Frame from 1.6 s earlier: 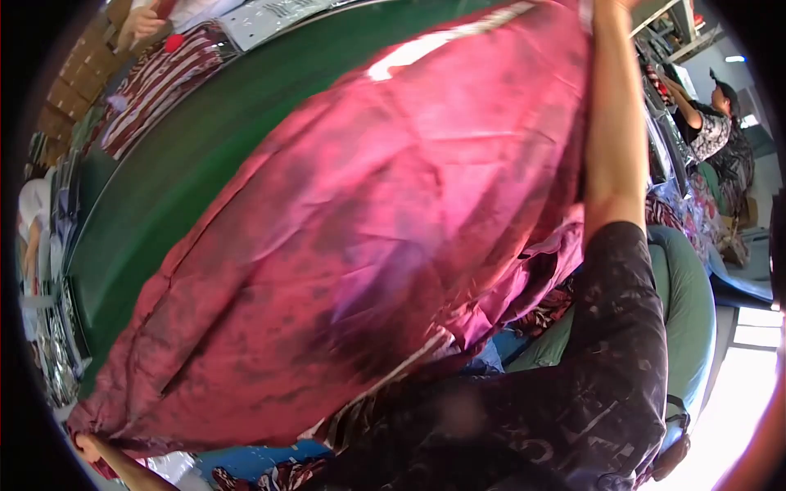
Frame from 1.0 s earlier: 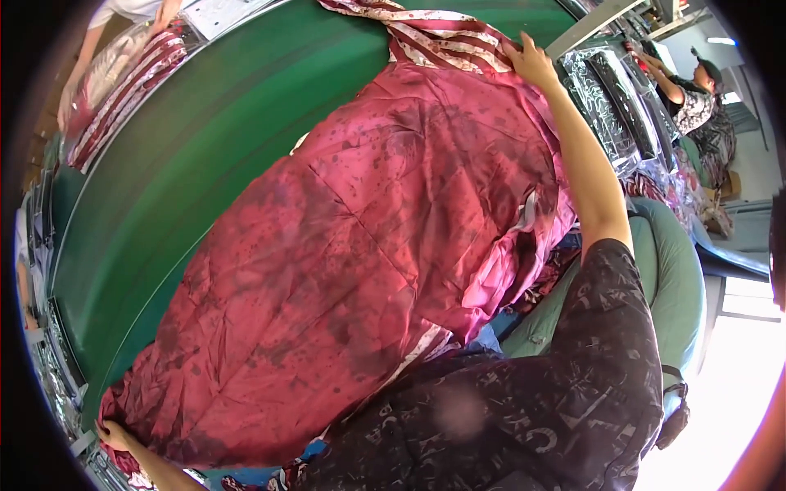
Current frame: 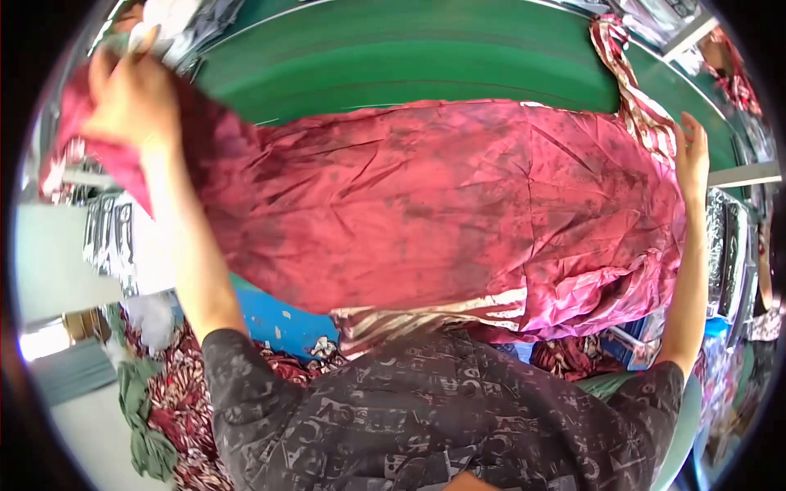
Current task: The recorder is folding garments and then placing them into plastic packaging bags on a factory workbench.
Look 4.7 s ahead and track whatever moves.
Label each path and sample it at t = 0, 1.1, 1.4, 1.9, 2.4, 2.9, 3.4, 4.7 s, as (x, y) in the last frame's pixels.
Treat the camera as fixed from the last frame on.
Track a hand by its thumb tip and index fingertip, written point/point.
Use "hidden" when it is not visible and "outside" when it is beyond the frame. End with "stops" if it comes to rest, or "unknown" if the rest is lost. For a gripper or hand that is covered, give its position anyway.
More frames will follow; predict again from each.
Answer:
red and white striped costume garment: (418, 209) (524, 227) (529, 225) (495, 224) (505, 221) (512, 218) (505, 219) (500, 228)
left hand: (149, 60)/(141, 48) (329, 136)/(315, 122) (329, 136)/(313, 128) (245, 112)/(234, 110) (289, 120)/(273, 103) (314, 118)/(301, 110) (359, 124)/(350, 102) (352, 142)/(349, 127)
right hand: (676, 130)/(681, 117) (728, 159)/(727, 139) (706, 204)/(710, 192) (617, 186)/(630, 177) (634, 177)/(642, 167) (683, 181)/(682, 170) (678, 193)/(691, 206) (644, 162)/(647, 175)

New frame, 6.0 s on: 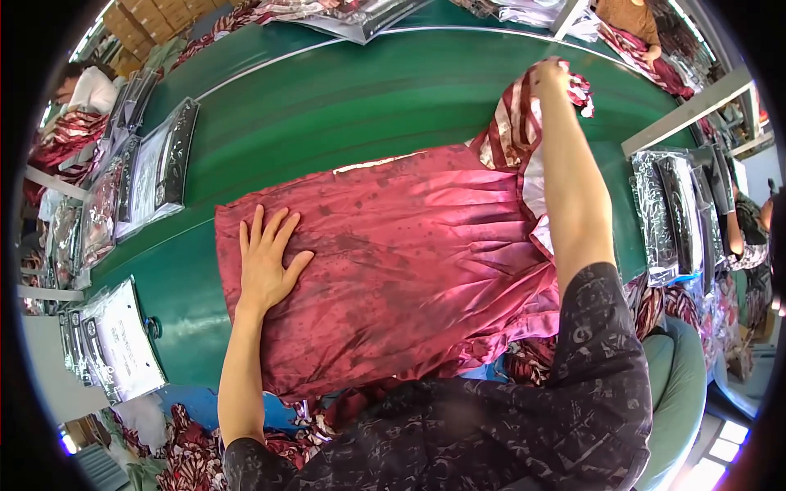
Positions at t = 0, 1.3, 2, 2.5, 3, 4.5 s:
red and white striped costume garment: (405, 258) (414, 287) (385, 282) (372, 286) (381, 285) (417, 291)
left hand: (309, 251)/(301, 213) (191, 204)/(197, 179) (268, 251)/(255, 238) (213, 243)/(216, 258) (227, 254)/(229, 247) (347, 282)/(351, 246)
right hand: (573, 75)/(574, 67) (549, 161)/(553, 151) (470, 168)/(468, 145) (504, 180)/(507, 168) (493, 189)/(498, 178) (547, 171)/(544, 144)

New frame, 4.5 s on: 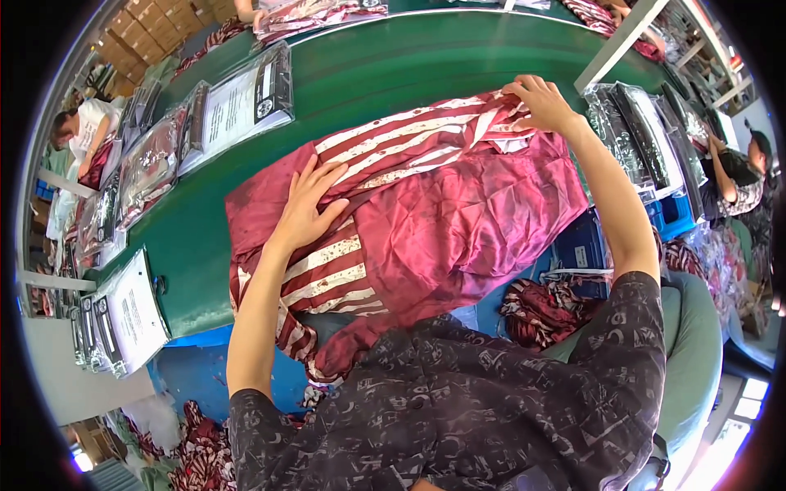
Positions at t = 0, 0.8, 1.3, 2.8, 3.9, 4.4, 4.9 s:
red and white striped costume garment: (405, 215) (410, 210) (407, 221) (386, 220) (399, 213) (371, 231) (372, 259)
left hand: (342, 201)/(346, 171) (317, 213)/(322, 198) (234, 208)/(222, 215) (236, 196)/(227, 209) (281, 371)/(279, 369) (221, 373)/(220, 368) (385, 196)/(380, 174)
right hand: (519, 114)/(510, 89) (527, 134)/(527, 128) (531, 111)/(545, 127) (478, 120)/(490, 103) (487, 92)/(494, 74) (356, 322)/(327, 303) (419, 146)/(377, 74)

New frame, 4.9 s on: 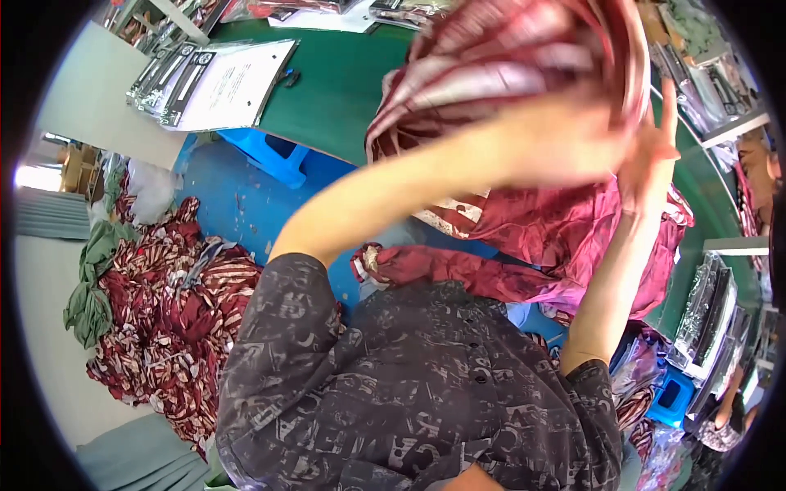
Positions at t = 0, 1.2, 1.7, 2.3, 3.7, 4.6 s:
red and white striped costume garment: (540, 184) (544, 196) (542, 195) (526, 199) (556, 208) (549, 206)
left hand: (595, 150)/(602, 134) (356, 141)/(356, 118) (351, 141)/(351, 116) (356, 128)/(373, 115) (478, 164)/(491, 136) (484, 162)/(492, 135)
right hand: (652, 141)/(644, 79) (644, 253)/(644, 246) (653, 276)/(662, 275) (693, 288)/(678, 295) (691, 296)/(697, 292) (637, 239)/(645, 238)

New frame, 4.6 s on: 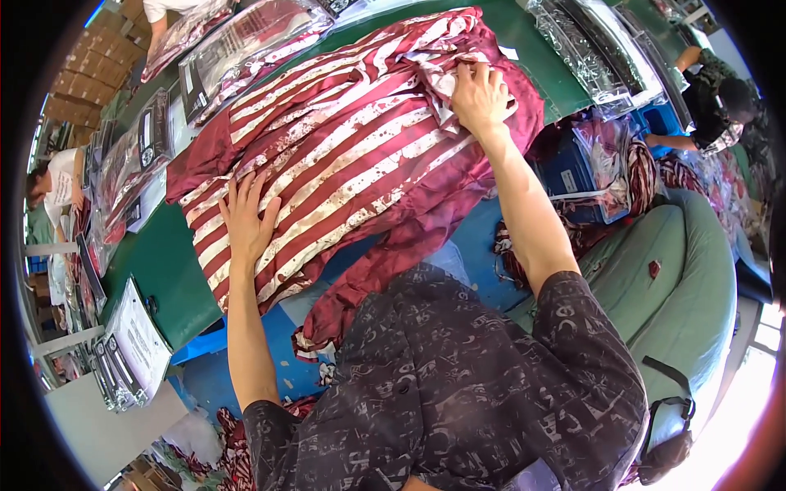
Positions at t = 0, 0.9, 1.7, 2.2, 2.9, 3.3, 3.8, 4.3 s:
red and white striped costume garment: (356, 160) (333, 175) (361, 189) (338, 199) (331, 173) (320, 174) (323, 174) (312, 177)
left hand: (280, 200)/(264, 175) (246, 220)/(227, 207) (315, 339)/(310, 328) (167, 292)/(186, 276) (218, 250)/(215, 242) (138, 261)/(151, 253) (192, 245)/(180, 236) (249, 305)/(258, 286)
right hand: (458, 78)/(464, 68) (501, 70)/(517, 54) (525, 155)/(517, 156) (558, 96)/(550, 97) (476, 81)/(473, 64) (486, 63)/(491, 59) (475, 63)/(488, 54) (482, 157)/(448, 144)

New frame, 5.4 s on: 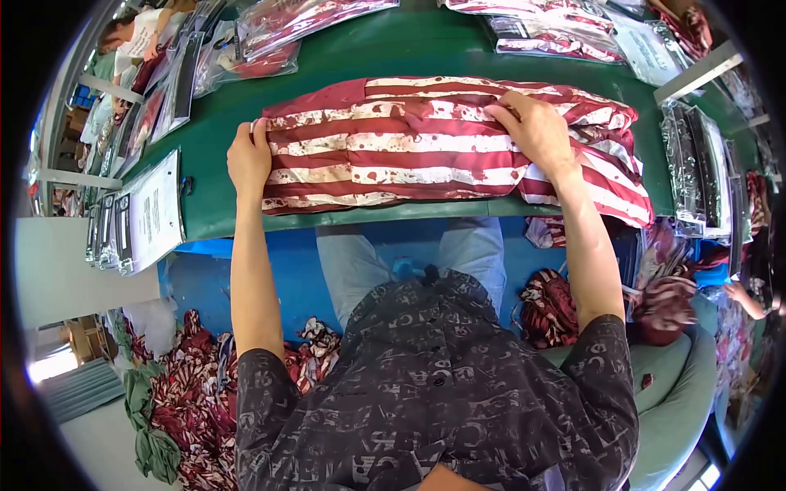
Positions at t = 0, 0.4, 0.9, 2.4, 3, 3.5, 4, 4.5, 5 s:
red and white striped costume garment: (448, 147) (453, 150) (488, 145) (438, 141) (353, 148) (330, 158) (356, 143) (367, 148) (341, 143)
left hand: (264, 123)/(259, 132) (274, 147)/(268, 151) (465, 147)/(476, 136) (474, 125)/(463, 118) (281, 148)/(317, 134) (242, 192)/(255, 174) (296, 202)/(274, 198) (296, 202)/(287, 188) (411, 306)/(424, 289)
right hand: (502, 108)/(512, 88) (507, 109)/(516, 103) (582, 133)/(594, 128) (624, 81)/(630, 79) (282, 63)/(292, 57) (295, 72)/(296, 57) (307, 94)/(318, 79) (332, 93)/(342, 84) (373, 223)/(370, 219)

